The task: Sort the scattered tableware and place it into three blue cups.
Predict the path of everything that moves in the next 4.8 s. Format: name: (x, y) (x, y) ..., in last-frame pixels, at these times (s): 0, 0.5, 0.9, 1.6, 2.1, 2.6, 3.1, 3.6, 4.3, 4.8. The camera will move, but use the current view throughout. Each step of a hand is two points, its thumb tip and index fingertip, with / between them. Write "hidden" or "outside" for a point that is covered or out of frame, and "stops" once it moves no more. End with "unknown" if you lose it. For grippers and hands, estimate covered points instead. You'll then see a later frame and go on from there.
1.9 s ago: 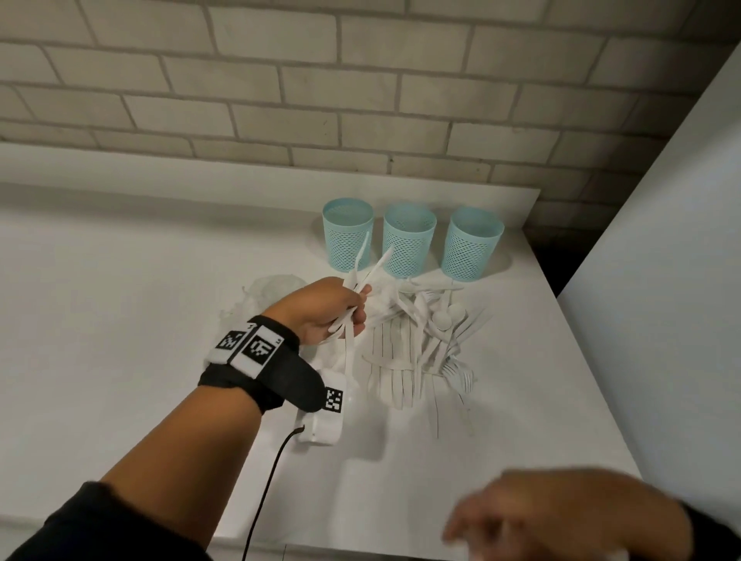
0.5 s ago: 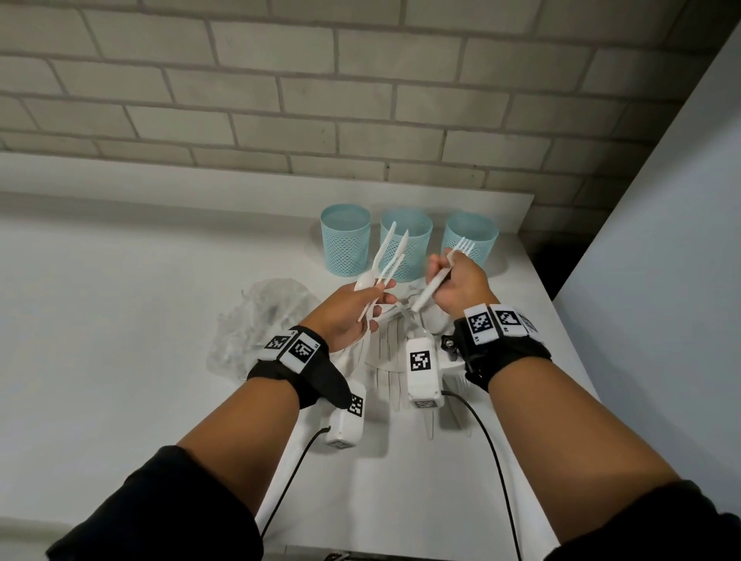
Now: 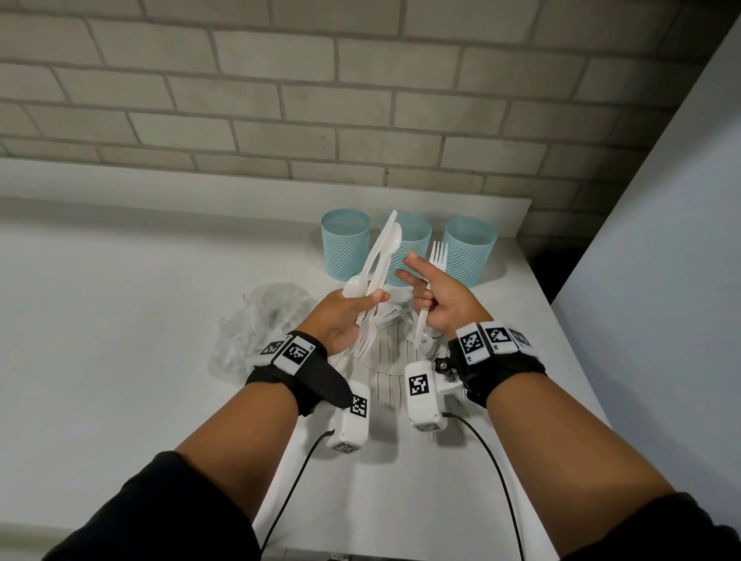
white plastic fork: (430, 289) (421, 283) (435, 272) (438, 288) (453, 191) (413, 235) (414, 232) stops
white plastic fork: hidden (382, 296) (401, 266) (407, 281) (470, 145) (444, 176) (421, 203) (402, 226) stops
bunch of white plastic spoons: (373, 268) (373, 267) (365, 254) (373, 236) (355, 219) (364, 230) (373, 232) (372, 247) (367, 296) (409, 281)
left hand: (382, 294)/(386, 289) (382, 280)/(393, 281) (371, 268)/(386, 276) (378, 247)/(386, 260) (363, 231)/(375, 244) (366, 236)/(383, 253) (351, 217)/(391, 249) (360, 224)/(405, 256) (332, 228)/(344, 228) (309, 247)/(308, 229)
right hand: (406, 257)/(404, 263) (389, 263)/(394, 270) (415, 244)/(416, 246) (395, 275)/(396, 287) (463, 148)/(457, 156) (404, 198)/(417, 188) (409, 164)/(421, 173) (431, 157)/(417, 173) (404, 218)/(402, 249) (385, 285)/(395, 297)

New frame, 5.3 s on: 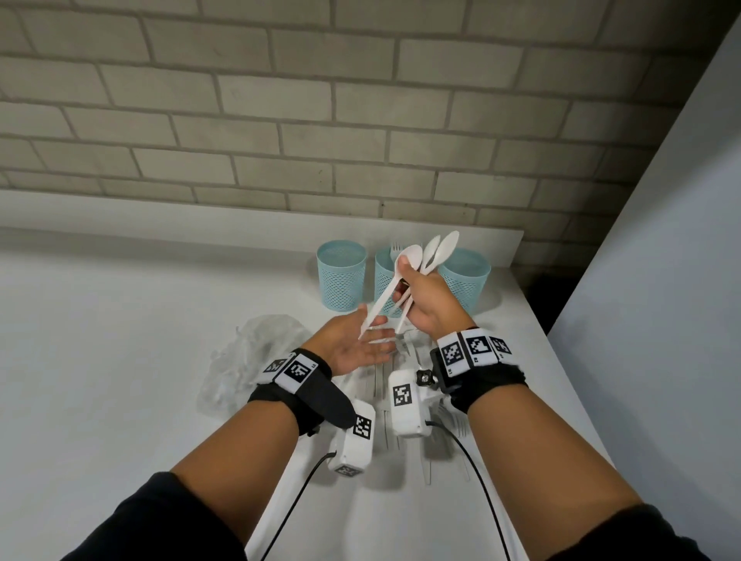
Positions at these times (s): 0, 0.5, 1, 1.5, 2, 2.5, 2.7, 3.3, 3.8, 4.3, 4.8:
bunch of white plastic spoons: (410, 281) (391, 286) (386, 287) (394, 296) (406, 299) (411, 298) (415, 304) (505, 240) (488, 251) (472, 261) (472, 261)
left hand: (368, 303)/(392, 323) (365, 303)/(392, 317) (373, 304)/(392, 318) (376, 310)/(390, 322) (382, 300)/(401, 335) (394, 298)/(412, 334) (398, 299)/(417, 333) (381, 315)/(385, 323) (383, 354)/(361, 336) (392, 349)/(376, 339) (382, 339)/(375, 343)
right hand: (399, 260)/(396, 268) (368, 278)/(367, 273) (358, 302)/(363, 278) (396, 240)/(398, 236) (414, 249)/(426, 233) (408, 259)/(413, 252) (414, 271)/(421, 267) (528, 213)/(532, 211) (459, 225)/(457, 221) (443, 338)/(447, 333) (433, 350)/(424, 347)

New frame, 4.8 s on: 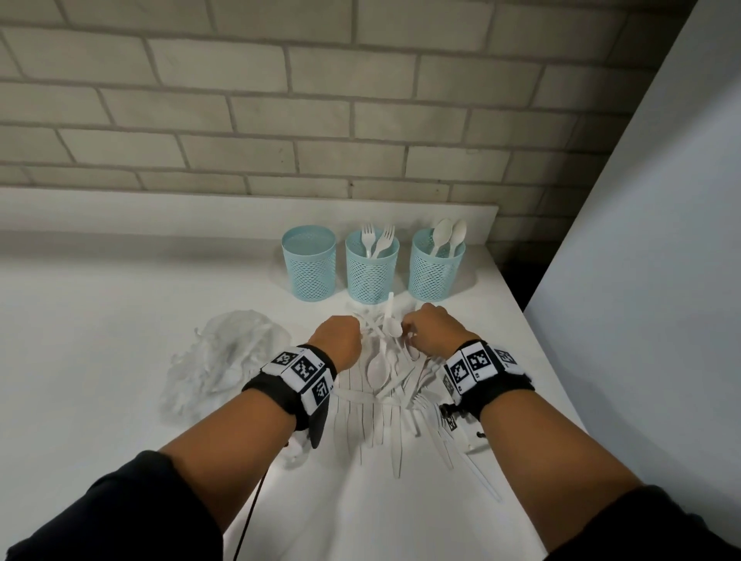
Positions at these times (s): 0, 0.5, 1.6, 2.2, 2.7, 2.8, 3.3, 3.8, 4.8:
white plastic spoon: (395, 329) (400, 298) (387, 345) (394, 341) (400, 343) (402, 341) (404, 314) (391, 311) (392, 276)
bunch of white plastic knives: hidden hidden hidden hidden (356, 389) (355, 391) (356, 348) (355, 331) (351, 312)
bunch of white plastic forks: hidden hidden hidden hidden hidden hidden (356, 297) (352, 283) (341, 272)
left hand: (356, 330)/(349, 334) (345, 366)/(340, 379) (372, 377)/(354, 364) (379, 368)/(365, 345) (357, 372)/(351, 379) (356, 371)/(346, 373) (357, 317)/(362, 326) (357, 313)/(370, 306) (348, 294)/(360, 289)
right hand: (410, 337)/(401, 334) (390, 297)/(390, 297) (377, 364)/(390, 344) (381, 356)/(391, 342) (381, 360)/(397, 360) (385, 355)/(399, 357) (385, 300)/(393, 298) (381, 277)/(371, 294) (389, 253)/(379, 257)

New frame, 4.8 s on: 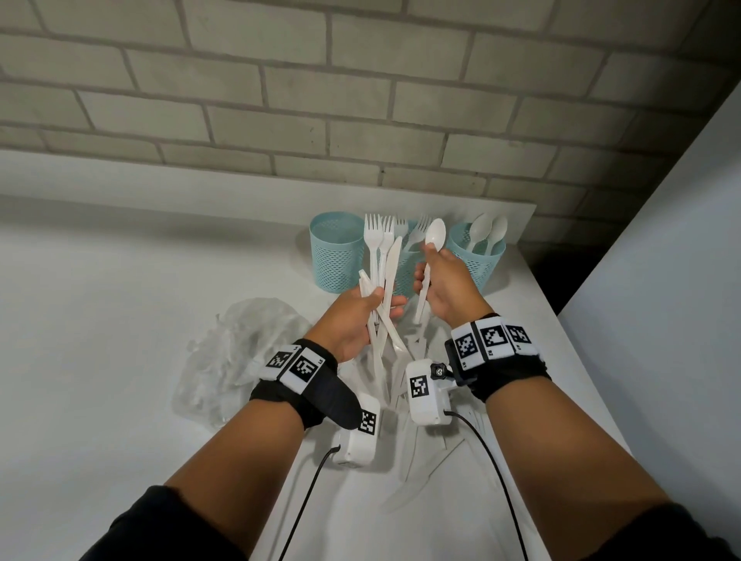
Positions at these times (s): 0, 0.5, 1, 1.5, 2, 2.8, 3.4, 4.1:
white plastic spoon: (427, 272) (505, 220) hidden hidden hidden hidden hidden hidden
bunch of white plastic knives: (383, 308) (386, 305) (380, 312) (364, 293) (400, 290) (375, 296) (384, 267) (355, 220)
bunch of white plastic forks: (375, 264) (370, 249) (358, 252) (321, 248) (339, 258) (361, 266) (348, 261) (307, 244)
left hand: (382, 288)/(393, 283) (380, 279)/(390, 267) (380, 283)/(387, 269) (347, 261)/(357, 259) (358, 277)/(365, 271) (371, 280)/(383, 281) (355, 274)/(375, 278) (304, 254)/(333, 259)
right hand: (426, 247)/(415, 250) (506, 202)/(514, 198) (428, 223)/(430, 212) (380, 322)/(383, 344) (421, 281)/(430, 272) (381, 271)/(392, 257) (378, 246)/(377, 245) (346, 199)/(355, 197)

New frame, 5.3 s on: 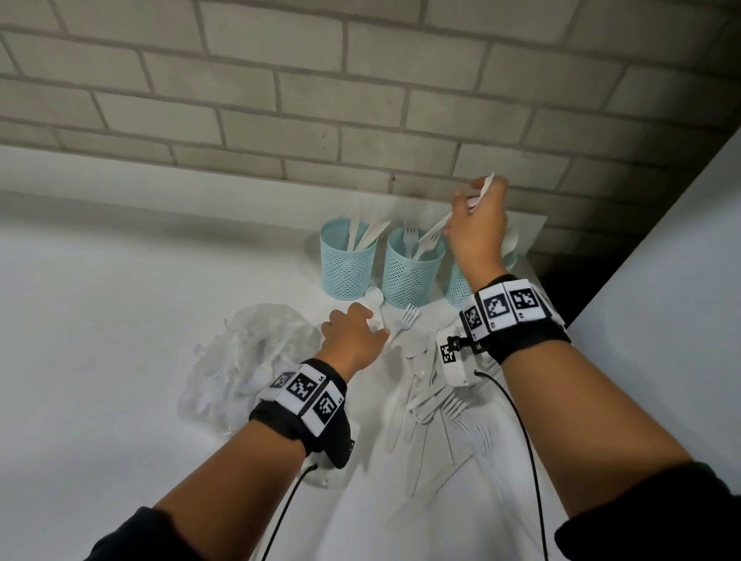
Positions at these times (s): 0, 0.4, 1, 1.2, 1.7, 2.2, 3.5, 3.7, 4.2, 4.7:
bunch of white plastic forks: (454, 215) (421, 243) (421, 243) (421, 243) (421, 243) (421, 243) (421, 243) (421, 243) (421, 243) hidden
white plastic fork: hidden hidden hidden hidden hidden (428, 352) (420, 314) (419, 327) (444, 282) (423, 238)
bunch of white plastic spoons: hidden hidden hidden hidden hidden (407, 341) (395, 307) (385, 301) (381, 296) (384, 293)
left hand: (386, 325)/(367, 311) (395, 329)/(383, 306) (374, 338)/(380, 325) (369, 342)/(378, 332) (425, 380)/(397, 362) (412, 338)/(409, 347) (406, 303)/(412, 296) (392, 294)/(402, 290) (392, 288)/(400, 278) (393, 292)/(399, 284)
right hand: (459, 190)/(469, 186) (445, 224)/(461, 206) (480, 347)/(499, 358) (463, 353)/(490, 371) (430, 371)/(446, 374) (422, 337)/(422, 335) (405, 298)/(405, 298) (397, 319)/(407, 314) (450, 281)/(454, 274) (438, 228)/(426, 204)

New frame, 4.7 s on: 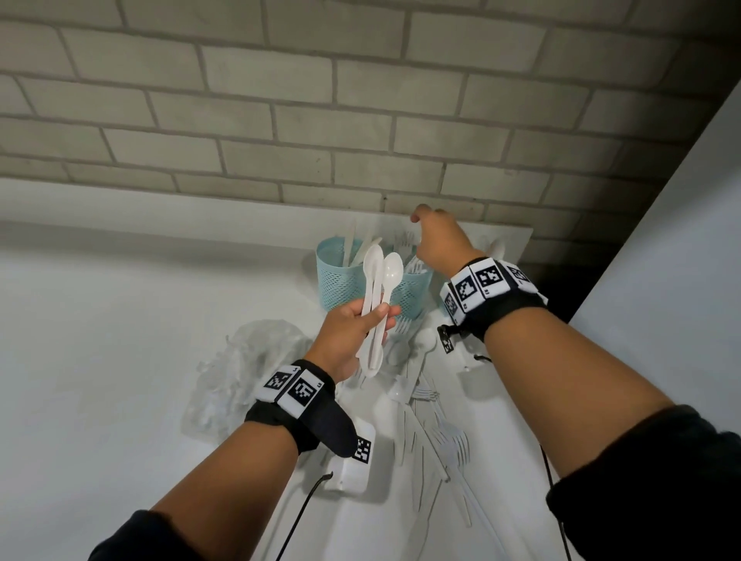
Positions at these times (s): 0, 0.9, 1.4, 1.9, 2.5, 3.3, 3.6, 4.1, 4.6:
bunch of white plastic spoons: (377, 305) (383, 304) (401, 299) (458, 270) (427, 329) (492, 249) (513, 223) (483, 258) (483, 258)
left hand: (386, 304)/(391, 296) (390, 299)/(401, 297) (409, 310)/(418, 309) (373, 294)/(382, 281) (352, 276)/(358, 274) (404, 325)/(409, 316) (391, 342)/(375, 329) (362, 384)/(338, 357) (346, 395)/(343, 382)
right hand: (426, 242)/(415, 220) (382, 264)/(375, 284) (400, 255)/(391, 262) (459, 236)/(457, 234) (391, 321)/(394, 320) (498, 220)/(492, 223) (524, 197)/(527, 194) (486, 222)/(481, 216) (412, 337)/(391, 337)

